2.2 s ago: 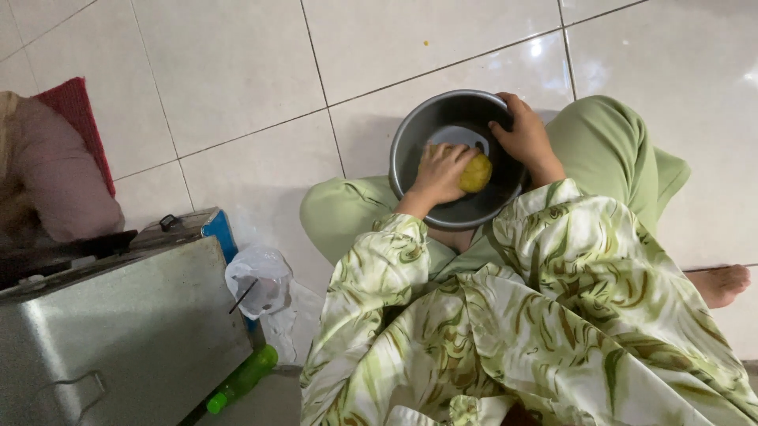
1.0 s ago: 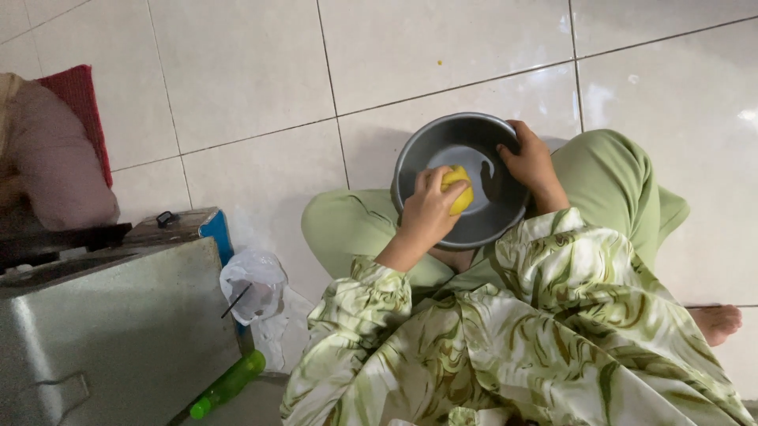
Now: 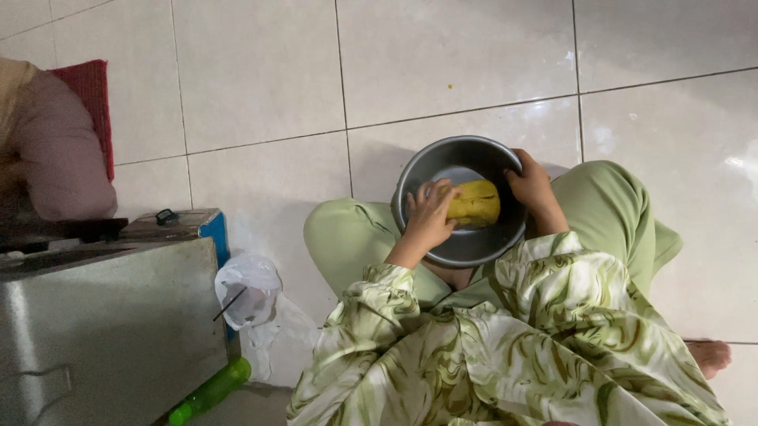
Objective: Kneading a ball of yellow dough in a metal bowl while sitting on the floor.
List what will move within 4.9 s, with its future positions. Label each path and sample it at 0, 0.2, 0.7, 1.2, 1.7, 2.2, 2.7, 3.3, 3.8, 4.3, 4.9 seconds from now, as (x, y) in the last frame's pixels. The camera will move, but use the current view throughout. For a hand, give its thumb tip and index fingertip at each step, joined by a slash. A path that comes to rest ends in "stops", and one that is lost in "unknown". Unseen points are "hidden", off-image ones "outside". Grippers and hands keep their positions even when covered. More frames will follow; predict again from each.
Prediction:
yellow dough ball: (469, 202) (469, 211) (471, 210) (465, 215) (460, 213) (460, 212) (471, 208) (479, 207) (462, 216) (472, 216) (468, 213)
left hand: (453, 222)/(460, 192) (465, 233)/(481, 187) (468, 227)/(479, 190) (460, 236)/(461, 194) (463, 239)/(461, 204) (458, 238)/(462, 201) (448, 238)/(465, 192) (479, 225)/(496, 194) (459, 241)/(465, 199) (470, 236)/(472, 201) (459, 236)/(480, 198)

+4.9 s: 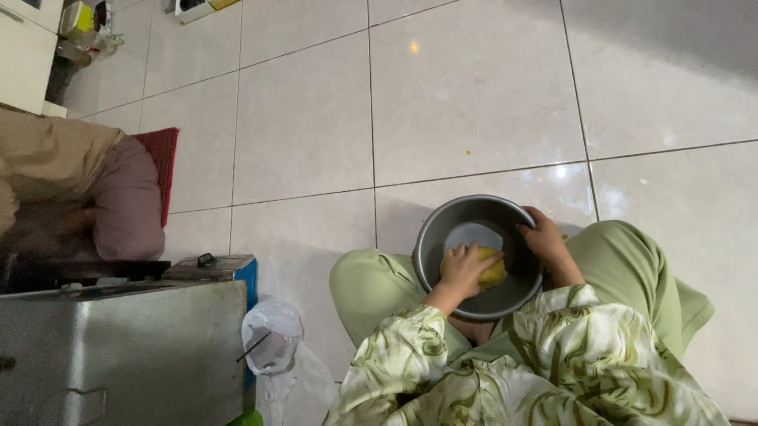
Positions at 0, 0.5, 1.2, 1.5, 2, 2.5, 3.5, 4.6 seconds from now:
yellow dough ball: (487, 265) (487, 259) (463, 254) (450, 256) (452, 260) (461, 255) stops
left hand: (479, 287)/(498, 250) (485, 278)/(492, 241) (468, 252)/(455, 232) (428, 226)/(448, 225) (440, 224)/(459, 235) (430, 239)/(445, 232) (425, 234)/(436, 224) (430, 241)/(437, 211)
right hand: (519, 229)/(517, 211) (519, 230)/(521, 208) (504, 229)/(512, 211) (446, 252)/(452, 235) (445, 251)/(451, 246) (461, 246)/(474, 232) (446, 261)/(455, 241) (461, 250)/(471, 229)

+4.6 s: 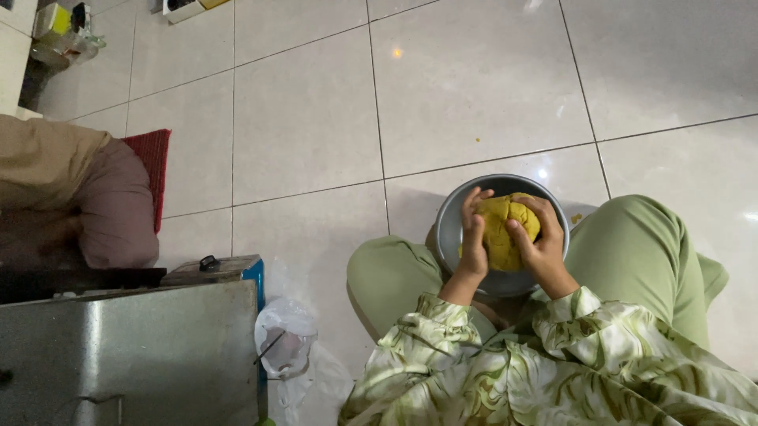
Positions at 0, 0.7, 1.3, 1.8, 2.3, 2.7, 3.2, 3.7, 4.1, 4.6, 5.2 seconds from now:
yellow dough ball: (503, 232) (493, 234) (483, 230) (486, 223) (483, 227) (497, 222) (504, 217) (508, 226) (494, 233) (494, 228) hidden
left hand: (474, 217)/(474, 189) (467, 212)/(473, 217) (459, 211)/(462, 202) (449, 215)/(450, 189) (451, 215)/(451, 191) (484, 212)/(481, 205) (507, 235)/(491, 198) (476, 215)/(477, 211) (488, 234)/(489, 219) (456, 221)/(460, 207) (501, 217)/(505, 210)
right hand: (510, 223)/(518, 200) (486, 233)/(498, 209) (483, 251)/(474, 219) (492, 240)/(501, 208) (483, 248)/(482, 207) (492, 236)/(513, 194) (501, 227)/(518, 189) (521, 218)/(532, 210) (495, 247)/(497, 217) (482, 248)/(478, 217) (499, 247)/(498, 214)

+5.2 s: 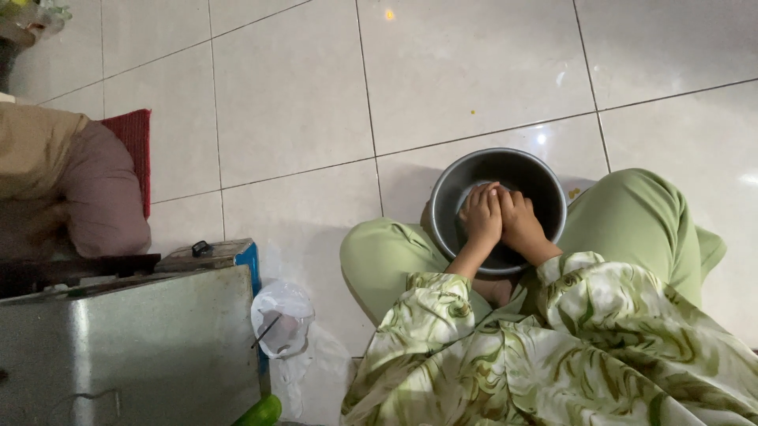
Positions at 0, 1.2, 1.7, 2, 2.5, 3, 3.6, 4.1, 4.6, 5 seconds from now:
yellow dough ball: hidden (488, 196) (493, 212) (503, 201) (502, 208) (511, 200) (504, 210) (495, 209) (500, 212) (498, 205)
left hand: (496, 192)/(500, 184) (512, 222)/(517, 182) (494, 236)/(512, 204) (505, 218)/(509, 187) (511, 225)/(510, 193) (518, 213)/(498, 191) (488, 241)/(510, 191) (487, 234)/(509, 195) (491, 233)/(505, 191) (493, 231)/(499, 187)
right hand: (494, 223)/(493, 189) (535, 175)/(542, 159) (531, 174)/(534, 158) (533, 174)/(537, 157) (532, 172)/(535, 157) (534, 174)/(539, 158) (530, 175)/(534, 160) stops

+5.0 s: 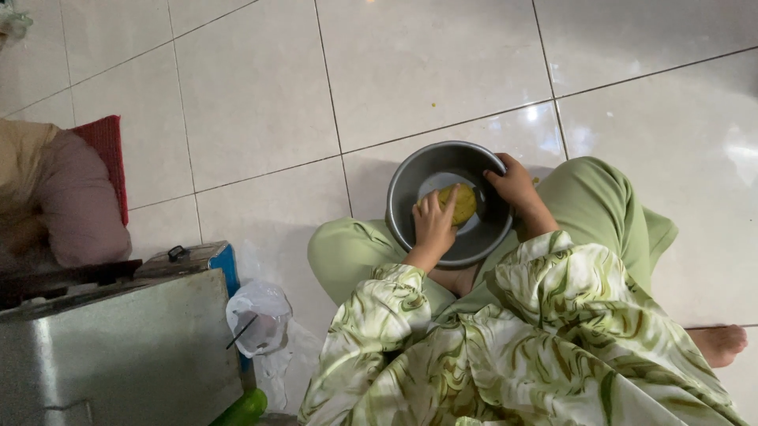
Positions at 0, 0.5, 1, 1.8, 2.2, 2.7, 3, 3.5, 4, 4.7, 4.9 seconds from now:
left hand: (453, 228)/(455, 186) (455, 218)/(450, 186) (452, 236)/(456, 205) (444, 218)/(445, 172) (447, 214)/(454, 180) (475, 235)/(469, 188) (466, 231)/(469, 189) (447, 229)/(475, 191) (446, 237)/(452, 192) (474, 209)/(468, 191) (469, 208)/(467, 181)

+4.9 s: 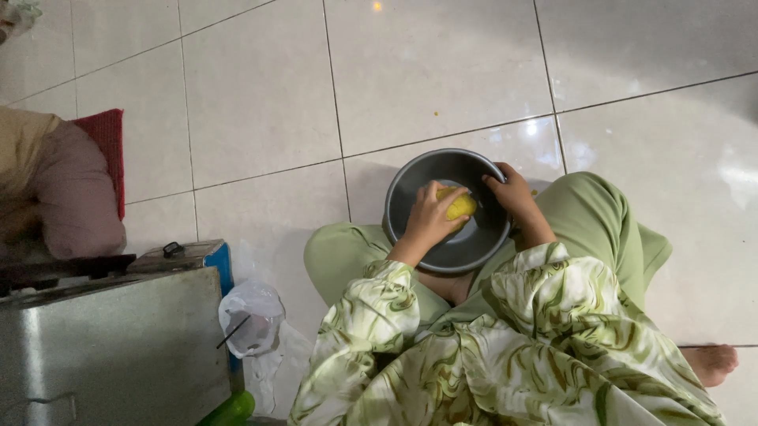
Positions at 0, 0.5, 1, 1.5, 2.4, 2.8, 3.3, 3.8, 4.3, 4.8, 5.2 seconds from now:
yellow dough ball: (455, 205) (450, 206) (438, 199) (443, 203) (448, 200) (448, 213) (461, 211) (454, 212) (455, 211) (463, 205) (457, 211)
left hand: (466, 217)/(464, 190) (456, 230)/(462, 194) (444, 239)/(458, 196) (451, 219)/(455, 185) (460, 232)/(445, 183) (455, 227)/(444, 182) (476, 225)/(470, 201) (464, 234)/(464, 209) (468, 228)/(460, 197) (473, 225)/(476, 180) (462, 233)/(449, 187)

